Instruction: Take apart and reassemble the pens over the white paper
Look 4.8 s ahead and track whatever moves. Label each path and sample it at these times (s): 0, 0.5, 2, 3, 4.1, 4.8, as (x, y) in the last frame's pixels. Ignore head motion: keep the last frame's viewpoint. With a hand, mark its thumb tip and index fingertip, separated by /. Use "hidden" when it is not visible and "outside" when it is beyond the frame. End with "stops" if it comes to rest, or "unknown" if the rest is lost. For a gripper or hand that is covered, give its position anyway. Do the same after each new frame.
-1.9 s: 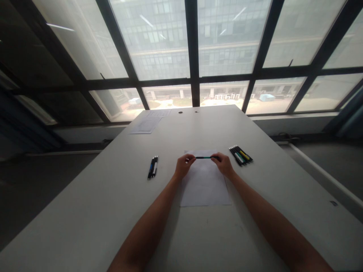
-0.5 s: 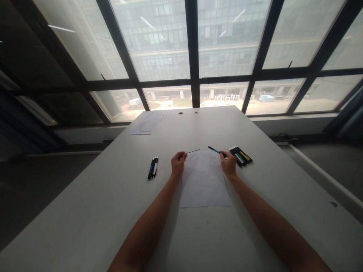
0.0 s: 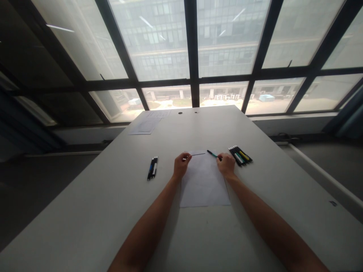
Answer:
thin ink refill: (197, 155) (199, 156) (205, 161) stops
left hand: (191, 156)/(190, 157) (193, 157)/(193, 158) (193, 160)/(195, 158) (189, 160)/(192, 156) (178, 161)/(182, 155) (179, 162)/(182, 155)
right hand: (219, 158)/(218, 157) (211, 157)/(210, 152) (213, 159)/(212, 160) (215, 157)/(213, 159) (223, 157)/(219, 156) (222, 157)/(219, 156)

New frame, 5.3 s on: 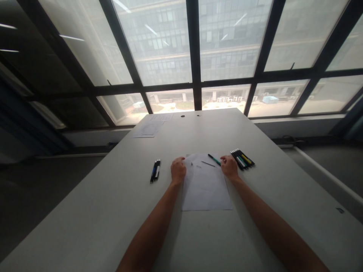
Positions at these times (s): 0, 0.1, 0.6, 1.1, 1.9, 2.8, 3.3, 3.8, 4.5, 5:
right hand: (224, 161)/(221, 159) (224, 161)/(221, 159) (223, 160)/(221, 159) (223, 161)/(220, 159) (224, 160)/(222, 159) (214, 165)/(214, 165) (216, 160)/(215, 161) (211, 162)/(210, 163) (207, 165)/(205, 165) (218, 158)/(215, 159)

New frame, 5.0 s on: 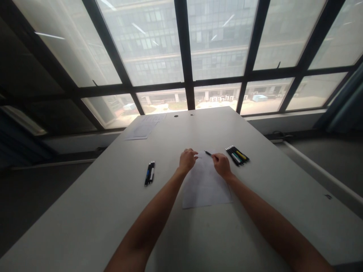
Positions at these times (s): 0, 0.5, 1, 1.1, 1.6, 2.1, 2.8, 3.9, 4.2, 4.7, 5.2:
thin ink refill: (206, 156) (206, 157) (205, 158) (205, 158) (206, 159) (206, 159) (203, 160) (200, 156) (195, 151) stops
small pen tip cone: hidden hidden hidden hidden hidden (188, 161) (198, 160) hidden hidden hidden hidden
left hand: (197, 157)/(198, 154) (198, 157)/(199, 156) (197, 158)/(198, 159) (198, 158)/(199, 159) (198, 158)/(198, 152) (191, 161)/(191, 161) (199, 160)/(198, 158) (195, 157)/(196, 158) (190, 154)/(190, 155) stops
right hand: (214, 156)/(211, 157) (211, 157)/(211, 159) (210, 158)/(210, 159) (210, 158)/(210, 160) (208, 160)/(207, 161) (209, 159)/(208, 161) (208, 160)/(207, 161) (217, 154)/(214, 152) (216, 157)/(217, 156) stops

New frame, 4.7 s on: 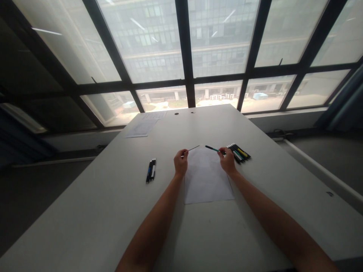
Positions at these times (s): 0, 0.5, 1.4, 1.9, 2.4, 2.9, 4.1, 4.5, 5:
green and black pen barrel: (215, 150) (214, 150) (208, 155) (207, 157) stops
left hand: (188, 152)/(188, 151) (189, 152)/(190, 152) (195, 155)/(196, 156) (197, 156)/(198, 156) (199, 158)/(200, 155) (197, 158)/(196, 157) stops
right hand: (219, 152)/(219, 151) (219, 152)/(219, 151) (213, 155)/(213, 155) (210, 158)/(209, 158) stops

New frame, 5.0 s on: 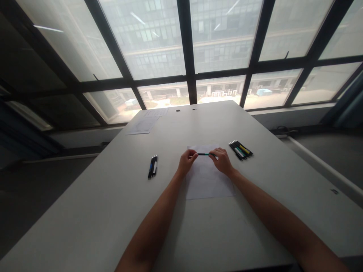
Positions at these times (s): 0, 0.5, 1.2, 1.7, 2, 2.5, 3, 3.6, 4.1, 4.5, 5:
green and black pen barrel: (208, 154) (208, 154) (208, 155) (208, 154) (207, 155) (208, 154) (217, 155) (222, 157) (218, 150) (220, 154) (218, 154)
left hand: (198, 154)/(196, 155) (198, 154)/(196, 154) (197, 154)/(197, 157) (197, 155)/(197, 154) (196, 154)/(196, 154) (196, 154)/(195, 152) (194, 152)/(196, 151) (189, 150)/(193, 151) (196, 159)/(200, 154) (202, 162)/(201, 158) (202, 163)/(201, 158)
right hand: (209, 155)/(209, 155) (209, 155)/(209, 155) (209, 155)/(209, 155) (209, 155)/(209, 155) (207, 156)/(209, 155) (208, 156)/(210, 152) (224, 143)/(223, 148) (226, 143)/(222, 145) (229, 142)/(215, 147) (212, 151)/(212, 152) (208, 155)/(212, 159)

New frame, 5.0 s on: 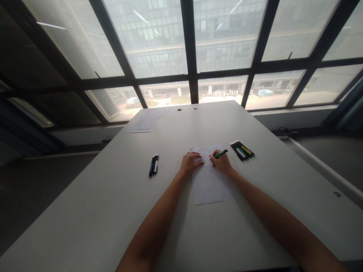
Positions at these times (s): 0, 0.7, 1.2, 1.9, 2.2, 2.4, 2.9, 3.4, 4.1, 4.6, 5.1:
green and black pen barrel: (220, 154) (227, 150) (216, 154) (223, 146) (234, 141) (234, 142) (231, 148) (232, 149) (234, 152) stops
left hand: (203, 162)/(202, 158) (203, 163)/(202, 158) (208, 162)/(209, 154) (206, 158)/(207, 150) (201, 155)/(203, 148) (201, 155)/(203, 149) (198, 154)/(200, 148) (196, 153)/(199, 149) (201, 160)/(201, 155) (197, 157)/(199, 154) (191, 153)/(192, 152)
right hand: (210, 155)/(213, 159) (216, 147)/(218, 153) (216, 156)/(215, 145) (224, 147)/(222, 140) (232, 138)/(236, 133) (231, 143)/(234, 142) (231, 150)/(234, 150) (232, 150)/(235, 150) (219, 153)/(217, 154) (216, 156)/(214, 158) (217, 155)/(216, 157)

